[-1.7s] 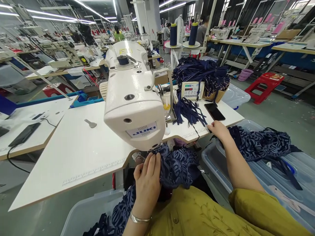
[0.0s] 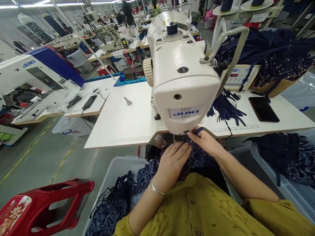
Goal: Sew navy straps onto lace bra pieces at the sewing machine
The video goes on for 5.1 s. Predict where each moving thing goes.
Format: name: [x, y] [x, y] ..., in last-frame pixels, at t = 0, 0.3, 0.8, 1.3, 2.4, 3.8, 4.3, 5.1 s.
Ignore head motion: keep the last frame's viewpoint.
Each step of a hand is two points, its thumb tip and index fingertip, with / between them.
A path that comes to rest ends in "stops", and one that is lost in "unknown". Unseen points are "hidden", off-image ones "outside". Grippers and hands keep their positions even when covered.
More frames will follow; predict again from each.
navy lace bra piece: [197, 159] [196, 159] [196, 157] [199, 155] [201, 153] [200, 155] [201, 154] [186, 156]
left hand: [185, 155]/[192, 147] [184, 157]/[192, 150] [185, 155]/[192, 147] [188, 153]/[190, 142] [191, 150]/[189, 139] [191, 150]/[188, 139] [193, 147]/[188, 137] [166, 148]/[166, 158]
right hand: [189, 133]/[189, 134] [189, 133]/[189, 133] [189, 134]/[188, 133] [187, 127]/[185, 125] [181, 125]/[178, 117] [183, 127]/[180, 119] [184, 125]/[180, 119] [180, 125]/[177, 114]

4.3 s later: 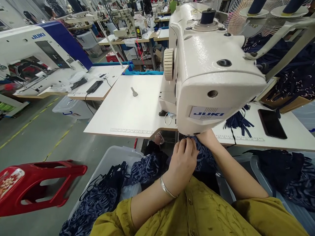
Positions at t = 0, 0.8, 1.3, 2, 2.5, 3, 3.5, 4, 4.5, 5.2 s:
navy lace bra piece: [204, 158] [188, 157] [177, 157] [191, 164] [193, 169] [193, 170] [193, 170] [194, 171] [196, 170] [192, 171]
left hand: [197, 150]/[193, 139] [169, 146]/[166, 156] [133, 148]/[133, 146] [184, 156]/[185, 153] [187, 156]/[189, 155] [189, 159]/[191, 157] [188, 161]/[192, 158] [187, 163]/[194, 160] [194, 171]/[197, 172] [191, 161]/[186, 161]
right hand: [190, 126]/[187, 119] [187, 125]/[185, 113] [200, 127]/[195, 121] [202, 156]/[200, 151] [195, 160]/[191, 158] [195, 159]/[193, 159] [196, 159]/[191, 158] [196, 164]/[191, 164] [198, 161]/[195, 162] [197, 168]/[190, 163]

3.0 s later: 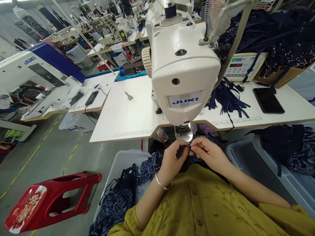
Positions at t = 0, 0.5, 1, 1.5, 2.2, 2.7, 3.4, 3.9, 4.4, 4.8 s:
navy lace bra piece: [192, 157] [192, 157] [192, 158] [194, 156] [190, 158] [193, 158] [190, 155] [191, 152] [195, 149] [198, 148]
navy strap: hidden hidden hidden hidden [194, 143] [208, 149] [193, 136] [191, 127] hidden hidden
left hand: [186, 148]/[189, 146] [185, 150]/[189, 147] [186, 152]/[191, 148] [192, 157]/[194, 158] [188, 149]/[184, 150] [191, 151]/[189, 152] [187, 145]/[181, 146] [182, 147]/[184, 138] [187, 145]/[191, 136] [189, 141]/[188, 131]
right hand: [192, 147]/[191, 147] [193, 147]/[189, 147] [194, 151]/[189, 152] [195, 148]/[193, 150] [194, 155]/[188, 151] [195, 149]/[197, 150] [188, 140]/[187, 140] [188, 133]/[188, 129] [189, 121]/[187, 121] [186, 119]/[183, 118]

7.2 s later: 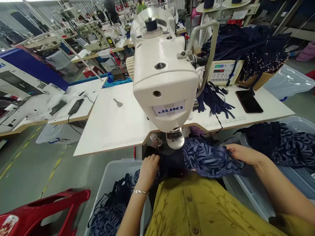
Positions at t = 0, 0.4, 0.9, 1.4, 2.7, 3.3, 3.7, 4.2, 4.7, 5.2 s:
navy lace bra piece: [199, 159] [194, 158] [195, 159] [189, 154] [188, 149] stops
left hand: [158, 163]/[162, 162] [182, 156]/[182, 157] [190, 159]/[187, 157] [193, 169]/[185, 153] [174, 145]/[177, 136] [174, 146]/[177, 136] [172, 146]/[175, 137] [188, 151]/[178, 136] [179, 153]/[181, 139] [177, 150]/[179, 137]
right hand: [220, 155]/[216, 158] [193, 138]/[193, 148] [190, 137]/[192, 145] [184, 159]/[187, 162] [181, 129]/[183, 129] [179, 129]/[184, 131] [179, 129]/[184, 133] [180, 128]/[181, 127] [181, 130]/[182, 129] [181, 129]/[181, 126]

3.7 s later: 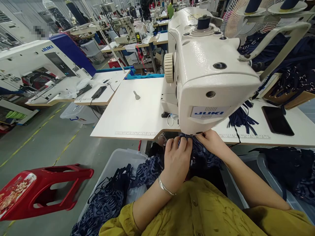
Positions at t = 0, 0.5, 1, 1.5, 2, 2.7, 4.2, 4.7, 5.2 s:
navy lace bra piece: [201, 156] [205, 155] [202, 155] [202, 154] [200, 154] [197, 154] [210, 160] [196, 164] [196, 163]
navy strap: hidden hidden hidden hidden hidden hidden [252, 125] [207, 134] [203, 133]
left hand: [187, 148]/[191, 140] [203, 157]/[195, 140] [193, 157]/[197, 143] [191, 154]/[195, 141] [191, 154]/[194, 141] [187, 153]/[194, 140] [200, 152]/[196, 143] [190, 152]/[196, 148] [194, 154]/[200, 149]
right hand: [196, 133]/[201, 138] [197, 131]/[198, 131] [199, 134]/[199, 133] [199, 133]/[198, 130] [198, 133]/[198, 130] [194, 148]/[191, 151] [254, 125]/[250, 130] [201, 138]/[201, 137] [199, 137]/[197, 135]

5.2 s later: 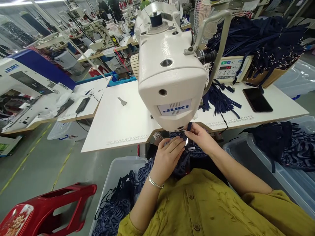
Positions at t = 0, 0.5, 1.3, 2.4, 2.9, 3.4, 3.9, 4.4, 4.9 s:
navy lace bra piece: [186, 157] [184, 157] [185, 156] [191, 153] [193, 151] stops
navy strap: [189, 127] [192, 127] [190, 125] [183, 132] hidden hidden hidden hidden hidden
left hand: [183, 149]/[188, 143] [177, 147]/[182, 140] [182, 150]/[188, 143] [185, 147]/[185, 138] [186, 144]/[184, 135] [185, 143]/[183, 134] [186, 147]/[181, 136] [185, 147]/[184, 137] [186, 145]/[184, 135]
right hand: [185, 131]/[184, 130] [187, 133]/[190, 135] [184, 133]/[187, 133] [182, 126]/[179, 123] [179, 123]/[176, 120] [177, 122]/[174, 116] [177, 123]/[174, 117] [179, 123]/[176, 120] [178, 122]/[176, 116]

